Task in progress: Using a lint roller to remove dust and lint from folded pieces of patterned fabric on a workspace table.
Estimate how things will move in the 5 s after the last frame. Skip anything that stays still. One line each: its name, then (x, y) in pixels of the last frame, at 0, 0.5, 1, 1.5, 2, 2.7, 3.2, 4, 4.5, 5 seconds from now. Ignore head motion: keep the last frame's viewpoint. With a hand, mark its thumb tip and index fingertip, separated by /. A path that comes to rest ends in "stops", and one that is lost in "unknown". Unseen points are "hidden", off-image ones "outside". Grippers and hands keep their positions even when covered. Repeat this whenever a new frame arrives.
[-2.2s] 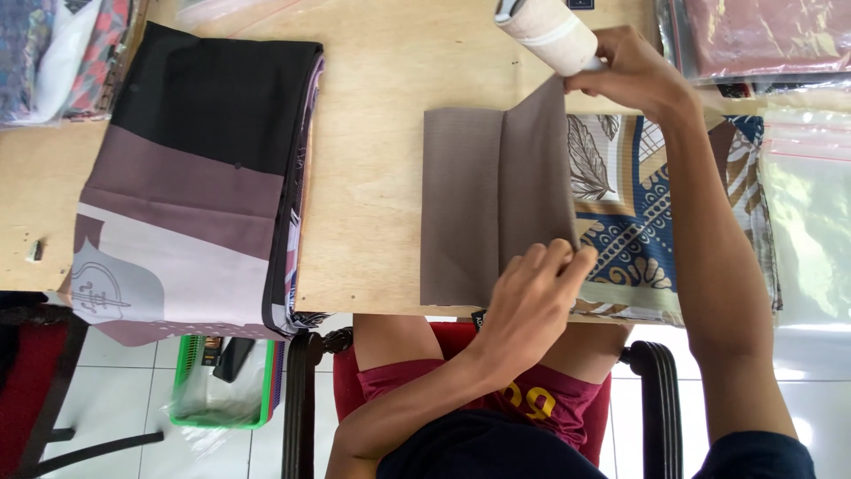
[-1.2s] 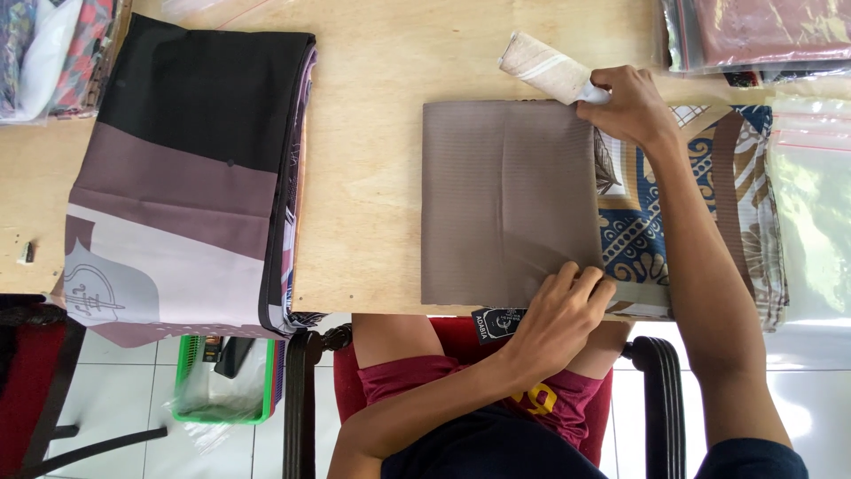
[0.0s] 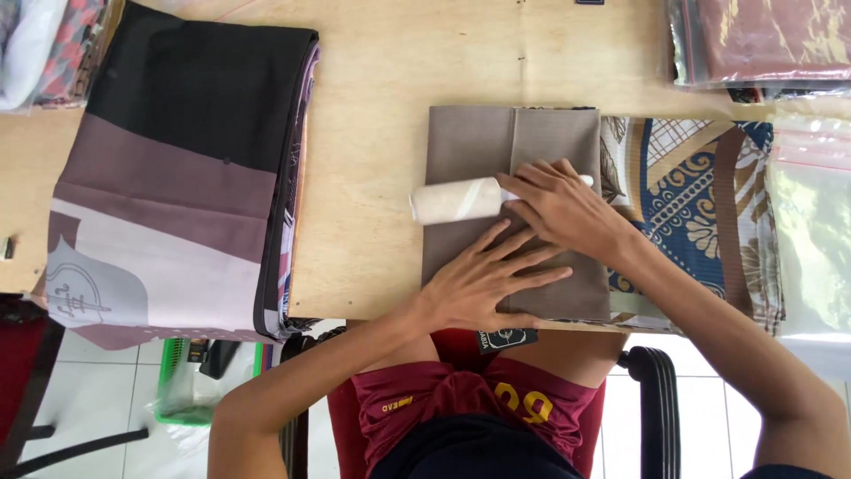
white lint roller: (476, 198) (469, 113) (461, 124) (483, 135) (472, 221) (474, 185) (471, 229) (493, 324) (492, 302) (555, 294)
left hand: (540, 330)/(568, 272) (542, 332)/(572, 271) (542, 331)/(571, 272) (470, 158)/(466, 162) (492, 162)/(505, 147) (480, 149)/(514, 147) (482, 151)/(513, 146) (505, 145)/(514, 128) (460, 251)/(483, 201) (498, 273)/(496, 212)
right hand: (512, 202)/(502, 186) (500, 130)/(487, 104) (489, 134)/(487, 122) (513, 150)/(507, 136) (504, 226)/(502, 214) (505, 197)/(506, 186) (537, 242)/(507, 238) (519, 374)/(505, 363) (496, 371)/(510, 346) (542, 359)/(523, 356)

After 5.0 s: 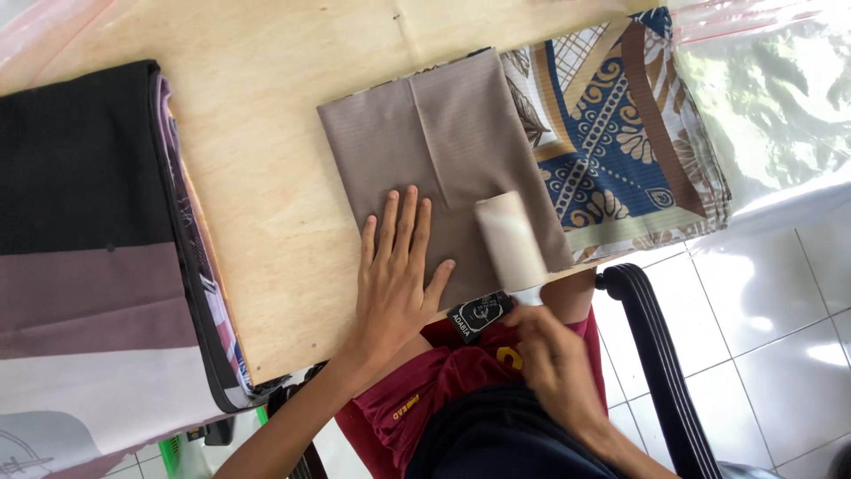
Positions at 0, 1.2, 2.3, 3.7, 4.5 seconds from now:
white lint roller: (516, 258) (539, 235) (565, 238) (642, 218) (360, 231)
left hand: (453, 258)/(428, 198) (453, 259)/(442, 203) (453, 260)/(440, 204) (449, 258)/(422, 195) (334, 113)/(317, 122)
right hand: (524, 327)/(506, 330) (549, 306)/(526, 299) (574, 311)/(555, 308) (609, 294)/(605, 285) (391, 327)/(410, 294)

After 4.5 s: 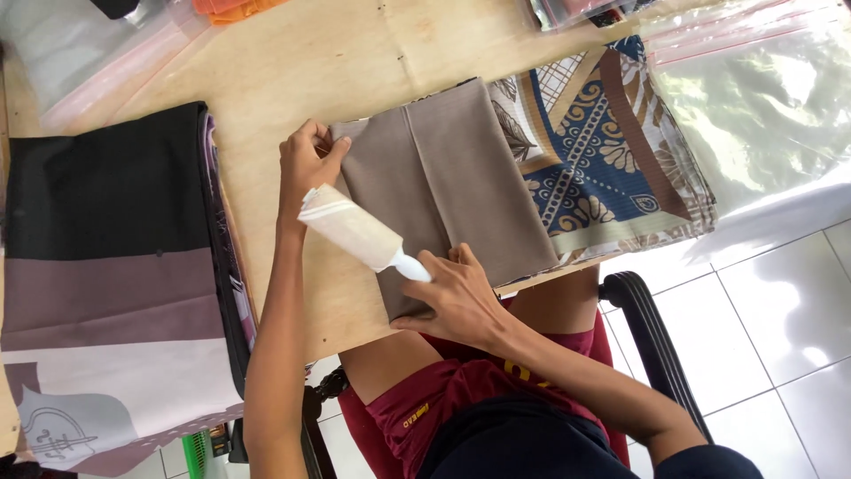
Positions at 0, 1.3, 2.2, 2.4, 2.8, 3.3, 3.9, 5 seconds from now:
white lint roller: (364, 237) (632, 195) (786, 187) (767, 178) (742, 183) (721, 201) (564, 230) (607, 227)
folded taupe and blue patterned scarf: (519, 182) (512, 184) (503, 192) (505, 189) (513, 181) stops
left hand: (347, 141)/(332, 149) (507, 180)/(503, 135) (609, 54)/(611, 53) (613, 70)/(621, 56) (624, 134)/(632, 101) (617, 234)/(637, 170) (522, 210)/(517, 150) (524, 276)/(534, 224)
right hand: (391, 323)/(408, 293) (603, 271)/(592, 266) (678, 229)/(693, 229) (661, 227)/(679, 223) (683, 241)/(675, 230) (693, 270)/(718, 267) (578, 293)/(586, 269) (607, 297)/(622, 274)

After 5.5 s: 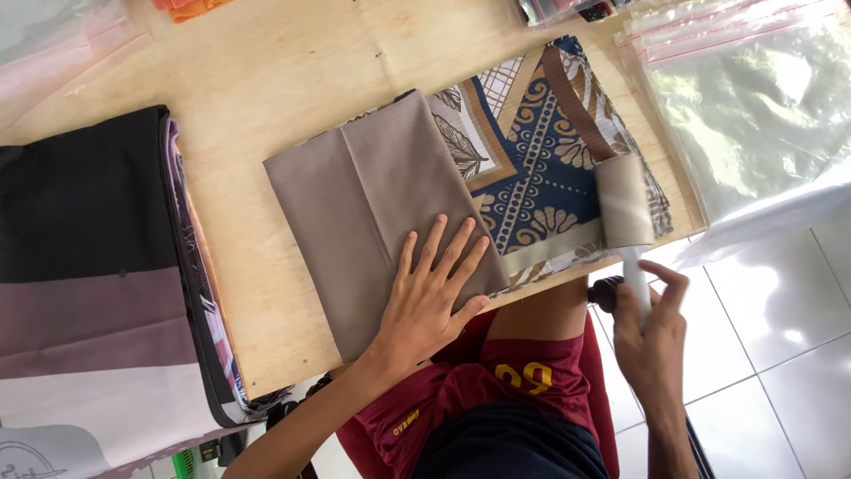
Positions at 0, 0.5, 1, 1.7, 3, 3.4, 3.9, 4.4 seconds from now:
white lint roller: (626, 218) (514, 140) (494, 117) (509, 102) (599, 139) (546, 201) (564, 210) (672, 177)
left hand: (490, 298)/(488, 238) (446, 201)/(438, 150) (450, 165)/(421, 114) stops
right hand: (624, 289)/(643, 267) (534, 226)/(535, 198) (518, 171)/(519, 151) (532, 158)/(532, 142) (598, 214)/(611, 189) (567, 267)/(570, 240) (587, 286)/(589, 257) (679, 243)/(685, 223)

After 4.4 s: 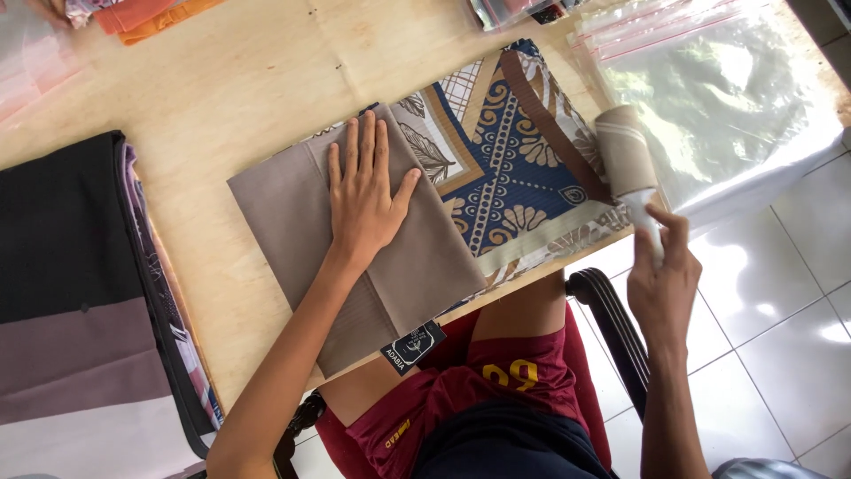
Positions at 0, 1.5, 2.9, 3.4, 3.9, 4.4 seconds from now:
white lint roller: (630, 170) (544, 211) (518, 240) (546, 236) (537, 250) (558, 250)
right hand: (643, 233)/(647, 213) (550, 289)/(555, 262) (551, 322)/(532, 301) (560, 316)/(543, 301) (562, 329)/(541, 312) (576, 327)/(556, 314)

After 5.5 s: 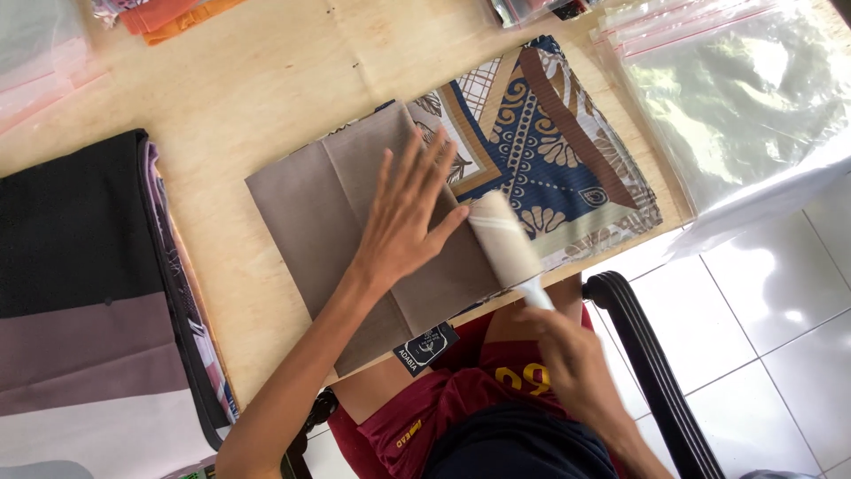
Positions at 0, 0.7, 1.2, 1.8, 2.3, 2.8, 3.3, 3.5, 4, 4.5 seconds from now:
white lint roller: (512, 253) (593, 227) (629, 205) (615, 217) (626, 219) (602, 209) (551, 211) (607, 191) (575, 207) (652, 168)
left hand: (470, 208)/(451, 142) (474, 231)/(462, 162) stops
right hand: (544, 332)/(522, 314) (605, 320)/(583, 308) (643, 283)/(619, 267) (633, 299)/(607, 278) (650, 299)/(621, 288) (621, 290)/(595, 275) (578, 285)/(554, 272) (614, 267)/(592, 256) (604, 277)/(578, 267) (657, 257)/(679, 237)

